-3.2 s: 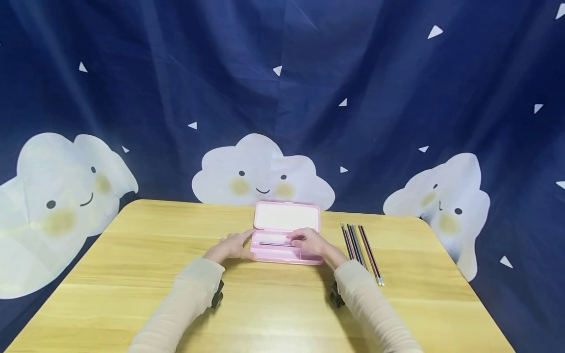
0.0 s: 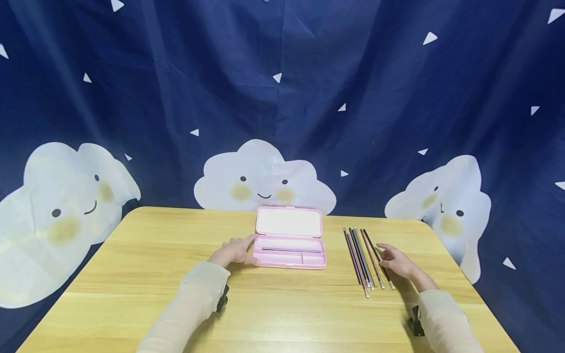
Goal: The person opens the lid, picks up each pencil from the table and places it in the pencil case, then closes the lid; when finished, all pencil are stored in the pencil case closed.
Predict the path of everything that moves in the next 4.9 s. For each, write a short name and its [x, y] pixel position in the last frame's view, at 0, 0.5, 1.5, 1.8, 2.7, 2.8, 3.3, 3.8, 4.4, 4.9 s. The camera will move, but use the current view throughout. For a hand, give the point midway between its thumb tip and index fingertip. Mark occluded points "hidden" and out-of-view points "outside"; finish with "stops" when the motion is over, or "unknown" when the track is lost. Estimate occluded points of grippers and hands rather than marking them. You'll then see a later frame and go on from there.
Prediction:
black pencil: [379, 258] [381, 257] [377, 251] [371, 248] [341, 237] [338, 236] [316, 236] [299, 239] [288, 246] [286, 245]
right hand: [377, 255] [378, 255] [375, 248] [369, 244] [341, 236] [338, 236] [317, 238] [301, 241] [291, 247] [288, 247]

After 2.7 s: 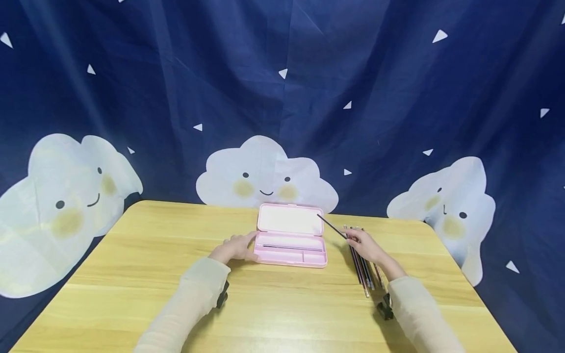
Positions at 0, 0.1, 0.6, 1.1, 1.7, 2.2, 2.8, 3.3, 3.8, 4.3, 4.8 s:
black pencil: [343, 236] [340, 235] [318, 235] [301, 237] [290, 244] stops
right hand: [342, 235] [339, 235] [319, 236] [302, 239] [292, 245] [289, 245] [289, 246] [289, 243] [297, 240] [310, 240] [317, 244]

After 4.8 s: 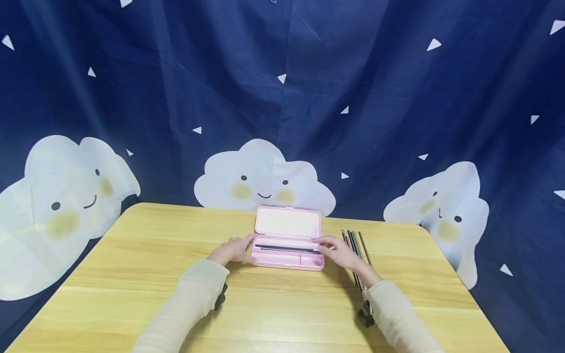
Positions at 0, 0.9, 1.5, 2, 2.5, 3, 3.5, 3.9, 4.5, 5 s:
red pencil: [365, 251] [365, 251] [365, 251] [365, 251] [368, 259] [370, 258] [373, 256] [369, 250] [356, 243] [345, 240]
right hand: [314, 246] [338, 250] [362, 250] [369, 257] [367, 258] [369, 258] [371, 256] [369, 248] [356, 244] [346, 241]

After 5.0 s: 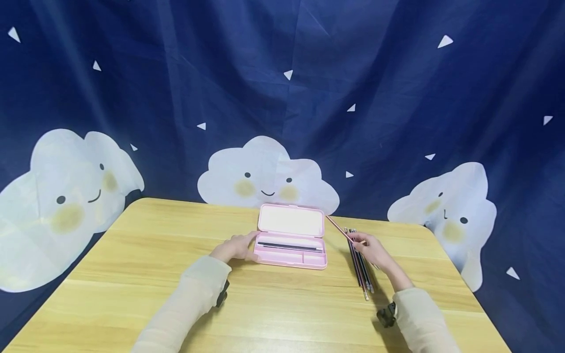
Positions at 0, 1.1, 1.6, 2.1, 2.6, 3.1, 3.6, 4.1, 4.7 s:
red pencil: [352, 241] [324, 240] [313, 239] [299, 240] [292, 241] stops
right hand: [349, 240] [323, 243] [314, 243] [302, 243] [292, 244] [289, 244] [288, 245] [291, 244] [299, 246]

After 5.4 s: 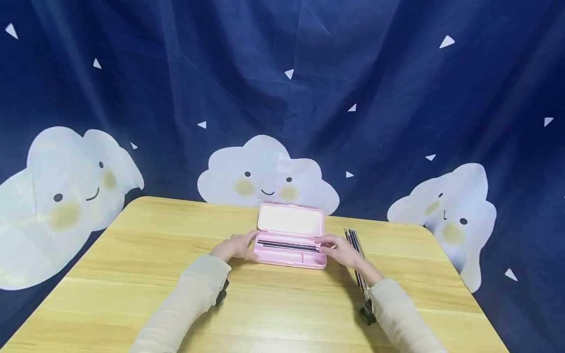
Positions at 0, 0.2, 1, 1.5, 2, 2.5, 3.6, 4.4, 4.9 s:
yellow pencil: [362, 248] [362, 248] [362, 248] [362, 248] [372, 263] [372, 260] [367, 245] [348, 235] [336, 235]
right hand: [316, 247] [323, 248] [351, 249] [362, 250] [367, 256] [366, 256] [366, 243] [348, 236] [333, 234]

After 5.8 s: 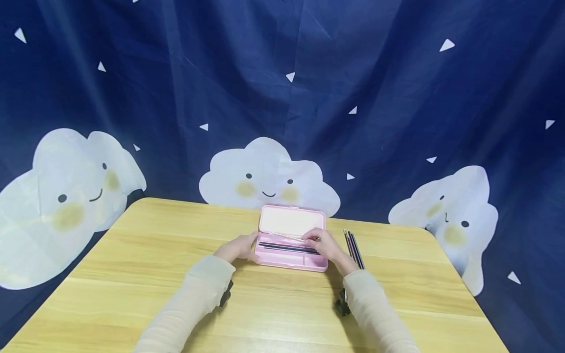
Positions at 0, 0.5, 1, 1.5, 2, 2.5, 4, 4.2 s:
yellow pencil: [303, 240] [293, 240] stops
right hand: [302, 242] [294, 242] [290, 242] [293, 240] [308, 234] [330, 233] [363, 259] [363, 260]

